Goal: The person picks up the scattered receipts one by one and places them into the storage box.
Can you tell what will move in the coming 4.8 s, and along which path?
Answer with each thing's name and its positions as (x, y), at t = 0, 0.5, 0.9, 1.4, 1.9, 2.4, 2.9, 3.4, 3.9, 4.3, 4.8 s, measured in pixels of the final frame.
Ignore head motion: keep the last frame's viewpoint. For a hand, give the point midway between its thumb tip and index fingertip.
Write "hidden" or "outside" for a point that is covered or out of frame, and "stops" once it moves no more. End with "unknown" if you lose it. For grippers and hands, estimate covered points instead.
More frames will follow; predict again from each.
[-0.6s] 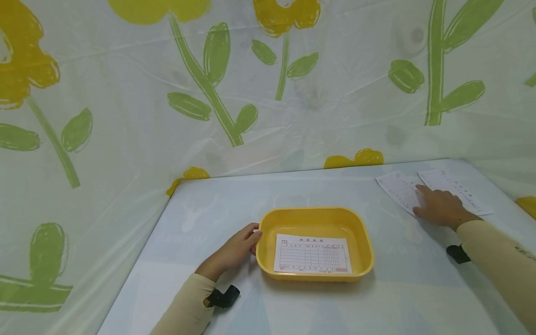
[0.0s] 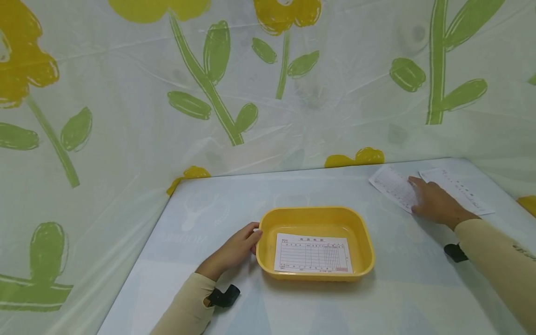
white receipt with red print: (396, 188) (398, 195) (398, 196) (395, 194) (388, 191) (371, 195) (350, 206) (333, 219) (320, 226) (313, 232) (310, 239)
right hand: (413, 195) (419, 196) (422, 198) (420, 193) (414, 187) (396, 189) (373, 198) (355, 210) (337, 216) (326, 218) (322, 225)

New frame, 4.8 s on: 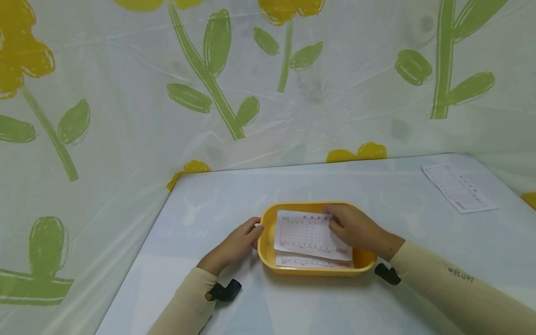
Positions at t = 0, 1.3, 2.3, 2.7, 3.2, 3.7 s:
right hand: (324, 221) (320, 233) (321, 235) (321, 234) (339, 211) (366, 200)

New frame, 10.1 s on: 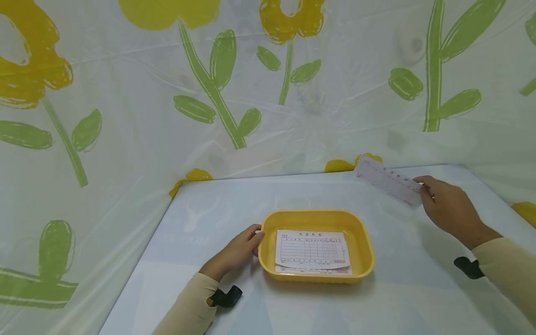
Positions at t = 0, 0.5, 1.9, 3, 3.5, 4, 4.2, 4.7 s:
white receipt with red print: (389, 181) (362, 185) (314, 228) (308, 239) (309, 243) (311, 247) (311, 249) hidden
right hand: (419, 186) (396, 189) (342, 221) (328, 231) (328, 233) (328, 239) (329, 240) unknown

